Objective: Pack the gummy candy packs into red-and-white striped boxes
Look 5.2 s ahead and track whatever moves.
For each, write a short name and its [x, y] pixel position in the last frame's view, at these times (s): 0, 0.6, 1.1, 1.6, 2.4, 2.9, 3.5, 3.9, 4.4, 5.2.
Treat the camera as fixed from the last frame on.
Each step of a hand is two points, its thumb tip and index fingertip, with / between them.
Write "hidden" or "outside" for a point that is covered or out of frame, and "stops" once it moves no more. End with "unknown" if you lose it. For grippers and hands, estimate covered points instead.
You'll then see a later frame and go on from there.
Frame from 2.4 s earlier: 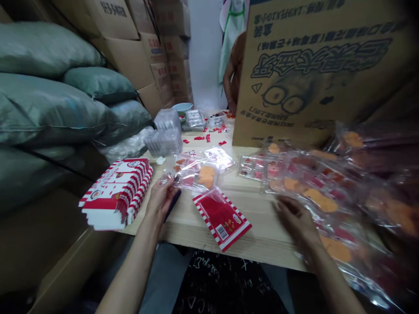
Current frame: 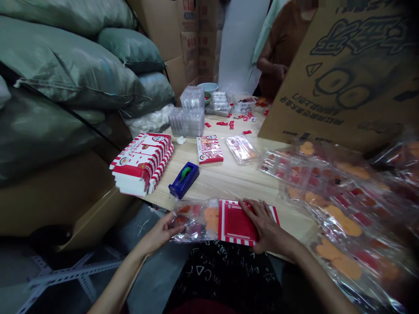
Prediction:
clear gummy candy pack: [198, 221] [196, 220] [198, 218] [200, 217] [207, 219] [208, 206] [208, 206] [220, 209] [252, 241] [250, 260]
red-and-white striped box: [246, 222] [245, 224] [246, 223] [246, 222] [249, 224] [248, 220] [241, 227] [233, 245] [241, 288] [239, 302]
left hand: [189, 225]/[190, 210] [182, 223]/[187, 204] [187, 216]/[190, 208] [191, 213]/[194, 205] [206, 217]/[209, 210] [203, 197]/[202, 195] [204, 202]/[207, 197] [216, 215]/[221, 211] [241, 241]/[245, 236] [244, 261]/[253, 256]
right hand: [253, 244]/[240, 200] [254, 247]/[239, 202] [251, 249]/[240, 202] [247, 245]/[238, 201] [249, 245]/[241, 203] [244, 237]/[246, 198] [233, 246]/[244, 207] [221, 265]/[250, 226] [261, 269]/[268, 239] [262, 273]/[252, 267]

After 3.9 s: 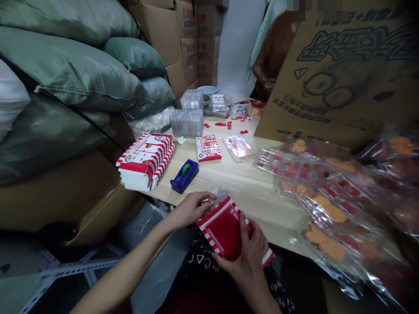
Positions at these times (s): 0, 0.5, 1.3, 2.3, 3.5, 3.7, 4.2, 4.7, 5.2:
clear gummy candy pack: [217, 199] [246, 225] [245, 242] [235, 246] hidden hidden hidden hidden hidden
red-and-white striped box: [230, 232] [239, 268] [238, 279] [234, 271] [231, 273] [229, 271] [228, 272] stops
left hand: [214, 203]/[219, 201] [236, 225]/[240, 221] [239, 242]/[247, 238] [225, 236]/[228, 232] [222, 248]/[225, 238] [220, 244]/[221, 238] [220, 243]/[220, 235] [218, 247]/[219, 232] [218, 246]/[222, 234]
right hand: [219, 248]/[244, 212] [254, 249]/[261, 224] [255, 253]/[247, 249] [252, 247]/[248, 254] [231, 260]/[223, 247] [228, 260]/[216, 242] [219, 256]/[214, 249] [223, 258]/[213, 253] [220, 262]/[214, 253]

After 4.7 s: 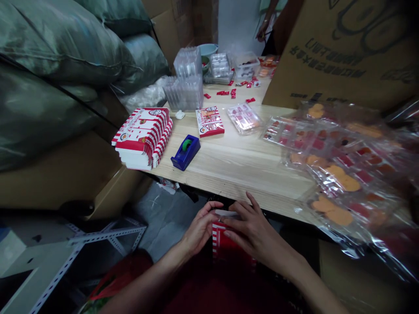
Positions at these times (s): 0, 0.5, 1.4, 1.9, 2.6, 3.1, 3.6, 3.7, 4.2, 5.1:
red-and-white striped box: [230, 242] [230, 241] [228, 240] [236, 234] [240, 237] [240, 242] [241, 243] [241, 242] [241, 242] [239, 239]
left hand: [221, 218]/[222, 205] [221, 217]/[225, 206] [217, 222]/[222, 216] [215, 209]/[218, 206] [234, 208]/[233, 187] [231, 206]/[234, 203] [229, 214]/[240, 210] [232, 216]/[241, 211] [237, 211]/[243, 209] [235, 209]/[243, 206]
right hand: [226, 227]/[216, 224] [223, 231]/[217, 224] [227, 230]/[217, 217] [262, 206]/[250, 201] [258, 213]/[250, 205] [259, 218]/[257, 211] [265, 220]/[254, 215] [262, 220]/[253, 216] [258, 218]/[250, 207] [248, 213]/[244, 205]

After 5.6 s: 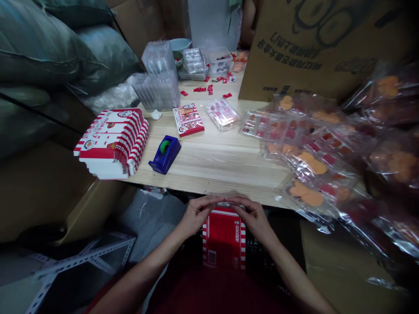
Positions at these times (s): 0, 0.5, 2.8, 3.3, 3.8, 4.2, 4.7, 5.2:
red-and-white striped box: [224, 238] [225, 240] hidden hidden [224, 242] [226, 246] [227, 243] [234, 236]

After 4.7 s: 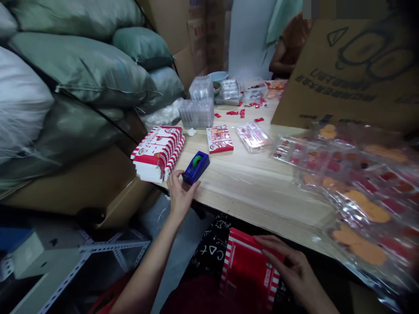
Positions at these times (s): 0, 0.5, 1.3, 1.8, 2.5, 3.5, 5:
red-and-white striped box: [250, 272] [260, 267] [237, 248] [233, 245] [266, 243] [265, 213] hidden
left hand: [199, 183]/[187, 173] [191, 167]/[187, 171] [235, 235]/[231, 218] [234, 233]/[216, 212] [247, 293]/[268, 296] [250, 209]/[251, 199] unknown
right hand: [265, 250]/[254, 240] [285, 260]/[270, 240] [250, 253]/[240, 240] [248, 253]/[234, 235] [307, 284]/[289, 251] [292, 228]/[281, 214] [278, 200]/[269, 194]

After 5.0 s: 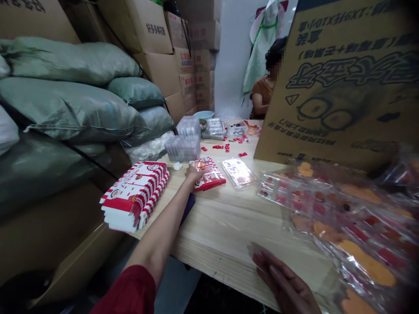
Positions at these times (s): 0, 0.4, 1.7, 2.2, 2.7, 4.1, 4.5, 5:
red-and-white striped box: hidden [213, 169] [209, 158] stops
red-and-white striped box: [209, 181] [217, 176] [208, 166] stops
red-and-white striped box: [134, 185] [134, 185] [134, 184] [138, 181] outside outside outside outside
right hand: [272, 259]/[262, 247] [252, 205]/[246, 202] [263, 195]/[265, 187] [256, 240]/[250, 219] outside/[287, 282] outside outside outside

